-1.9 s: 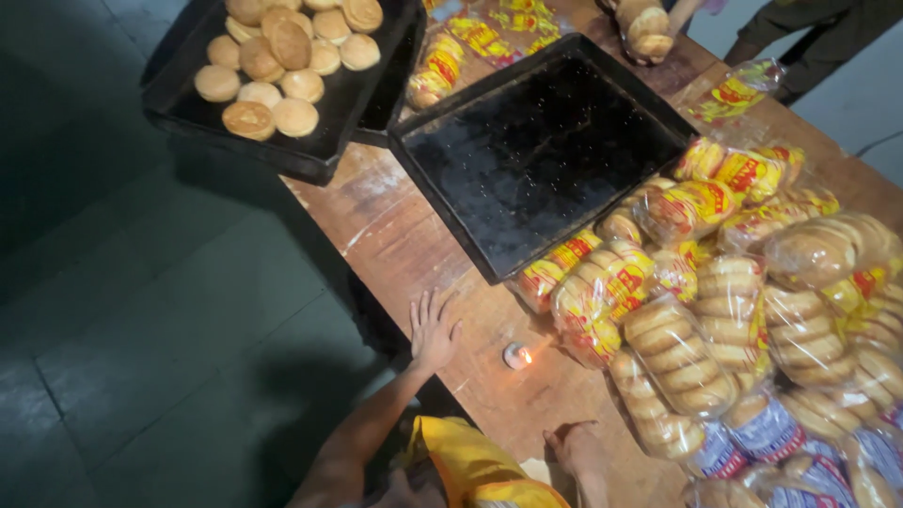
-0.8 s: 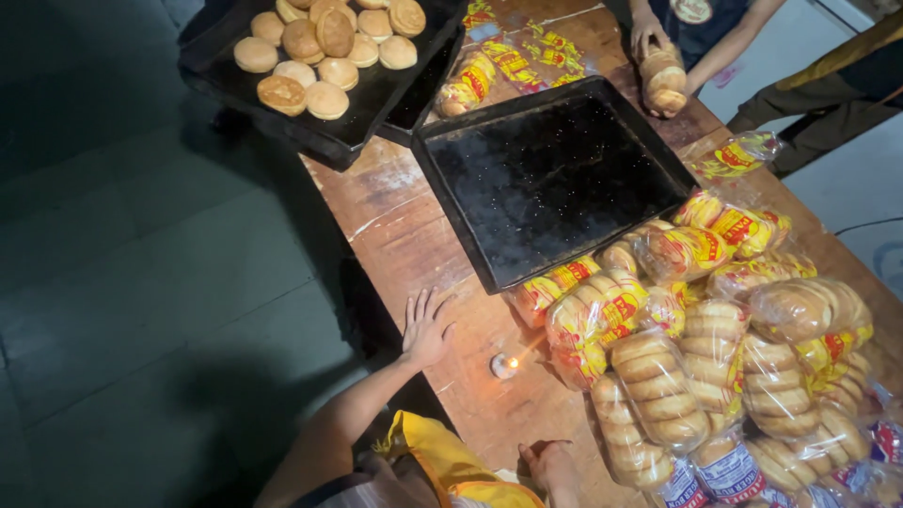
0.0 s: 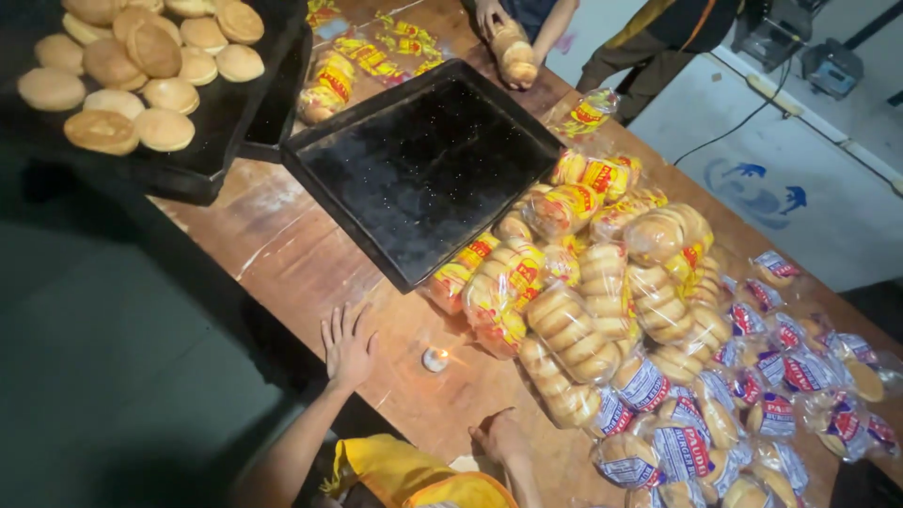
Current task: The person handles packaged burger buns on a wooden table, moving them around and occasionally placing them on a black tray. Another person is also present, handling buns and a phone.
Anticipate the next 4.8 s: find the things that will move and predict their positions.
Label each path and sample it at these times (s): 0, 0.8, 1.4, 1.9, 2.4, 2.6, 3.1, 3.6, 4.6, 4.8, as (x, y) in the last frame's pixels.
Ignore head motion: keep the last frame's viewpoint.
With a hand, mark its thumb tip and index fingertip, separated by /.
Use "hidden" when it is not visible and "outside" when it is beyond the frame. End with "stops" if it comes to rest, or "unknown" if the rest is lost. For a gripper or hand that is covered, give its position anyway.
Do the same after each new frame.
left hand: (376, 334)/(364, 302) (372, 341)/(363, 307) (370, 336)/(358, 306) (373, 335)/(359, 307) outside outside (145, 288)/(9, 290) (247, 236)/(156, 222) (362, 326)/(340, 300) (364, 326)/(343, 300)
right hand: (470, 427)/(506, 417) (465, 436)/(476, 443) (484, 428)/(498, 426) (483, 424)/(485, 435) (460, 407)/(475, 397) (456, 411)/(475, 397) (482, 425)/(499, 409) (500, 437)/(513, 416) (472, 341)/(367, 301) (464, 329)/(369, 286)

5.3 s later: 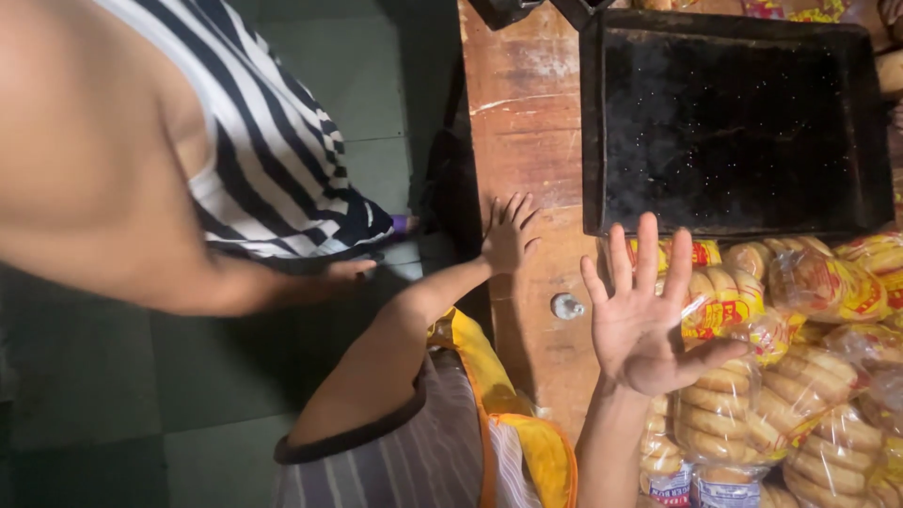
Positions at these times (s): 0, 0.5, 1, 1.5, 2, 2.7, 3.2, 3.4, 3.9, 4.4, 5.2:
left hand: (538, 243)/(538, 208) (531, 241)/(532, 208) (527, 240)/(527, 206) (519, 242)/(524, 207) (515, 255)/(519, 228) (523, 248)/(522, 219) (523, 246)/(521, 215) (523, 246)/(522, 216) (523, 248)/(525, 211) (528, 240)/(530, 207) (526, 237)/(527, 204)
right hand: (750, 349)/(682, 231) (791, 358)/(734, 240) (771, 382)/(706, 304) (758, 367)/(700, 283) (632, 303)/(709, 258) (643, 274)/(670, 238) (678, 282)/(663, 236) (673, 278)/(658, 238) (706, 287)/(694, 246) (734, 299)/(690, 239) (725, 294)/(688, 239)

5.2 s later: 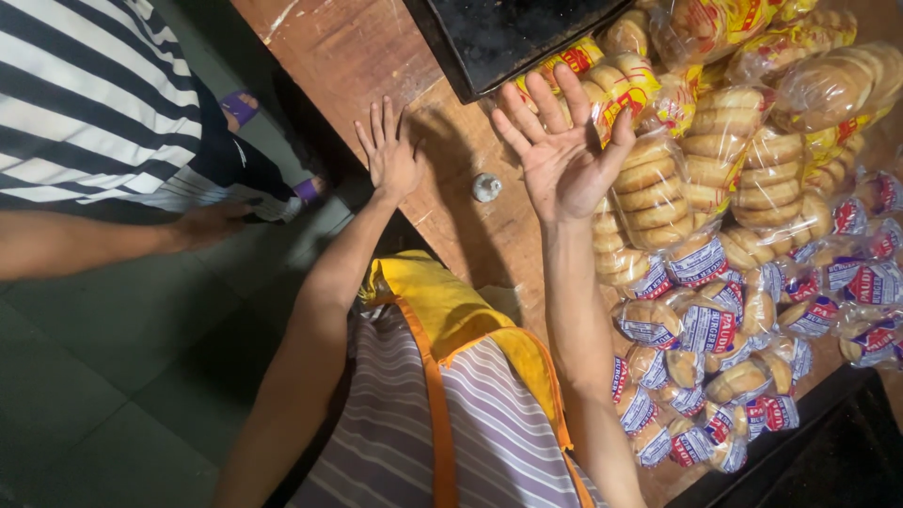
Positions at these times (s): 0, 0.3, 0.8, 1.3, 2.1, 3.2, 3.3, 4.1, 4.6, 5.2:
left hand: (423, 143)/(403, 107) (422, 142)/(403, 104) (415, 152)/(395, 112) (421, 139)/(397, 99) (422, 137)/(401, 98) (452, 220)/(463, 211) (452, 221)/(466, 215) (436, 238)/(446, 243) (439, 240)/(442, 246) (434, 238)/(439, 235)
right hand: (627, 115)/(564, 71) (613, 107)/(569, 71) (623, 115)/(563, 79) (578, 140)/(464, 105) (449, 220)/(440, 194) (511, 206)/(483, 193) (506, 211)/(477, 198) (482, 227)/(456, 221) (473, 223)/(445, 210) (475, 223)/(451, 210)

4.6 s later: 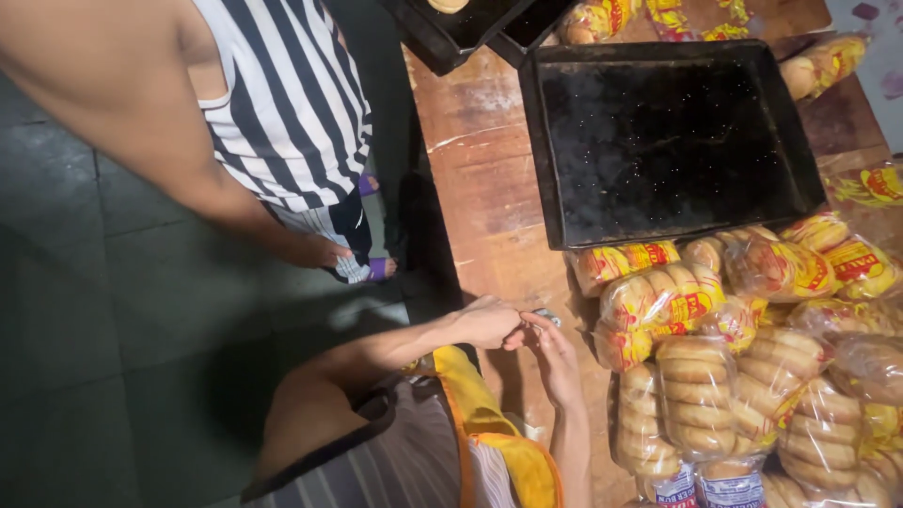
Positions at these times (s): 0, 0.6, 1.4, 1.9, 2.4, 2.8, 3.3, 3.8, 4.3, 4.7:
left hand: (504, 341)/(504, 347) (500, 338)/(504, 337) (505, 365)/(500, 353) (511, 367)/(505, 355) (510, 353)/(512, 348) (513, 355)/(511, 352) (499, 355)/(507, 354) stops
right hand: (543, 333)/(521, 316) (543, 335)/(525, 319) (625, 354)/(665, 318) (603, 350)/(600, 326) (532, 345)/(515, 347) (536, 353)/(516, 355) (534, 354)/(512, 355) (529, 354)/(509, 352) stops

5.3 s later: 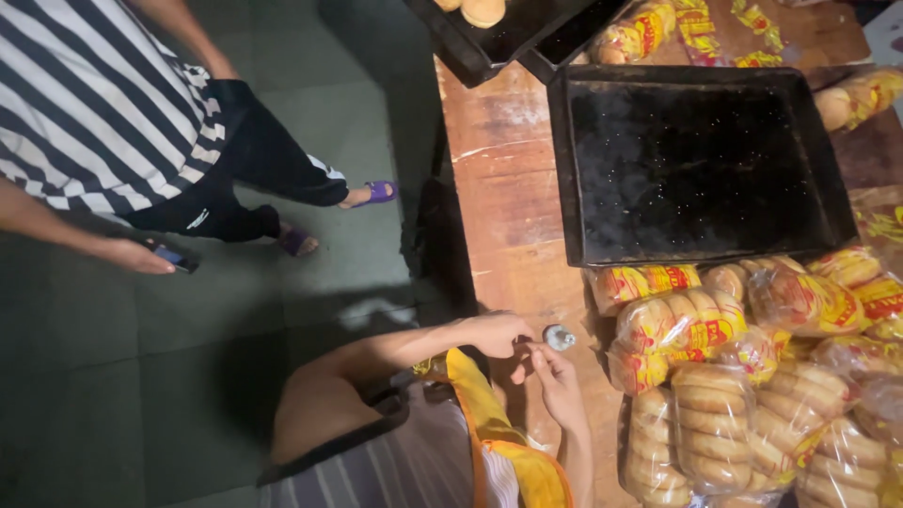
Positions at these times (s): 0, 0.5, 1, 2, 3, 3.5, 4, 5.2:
left hand: (517, 350)/(526, 349) (519, 343)/(520, 342) (519, 332)/(521, 330) (558, 308)/(547, 308) (559, 297)/(562, 298) (570, 311)/(573, 321) (568, 312)/(572, 322) (586, 319)/(590, 319)
right hand: (535, 353)/(517, 347) (546, 353)/(537, 345) (604, 348)/(609, 346) (608, 343)/(587, 332) (634, 408)/(616, 358) (628, 391)/(555, 358) (634, 391)/(561, 358) (700, 403)/(626, 374)

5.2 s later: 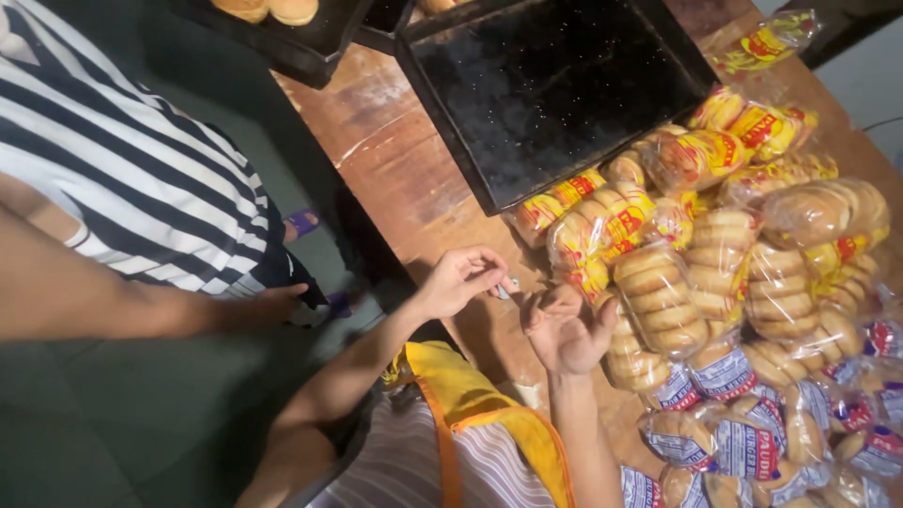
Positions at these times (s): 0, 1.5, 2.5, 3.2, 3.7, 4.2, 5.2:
left hand: (499, 272)/(504, 271) (505, 266)/(505, 239) (531, 280)/(533, 228) (547, 304)/(553, 241) (545, 301)/(557, 241) (543, 300)/(551, 244) (479, 271)/(482, 240)
right hand: (621, 302)/(549, 308) (621, 303)/(552, 289) (585, 303)/(510, 266) (556, 301)/(495, 271) (555, 301)/(494, 273) (552, 302)/(492, 275) (506, 309)/(492, 300)

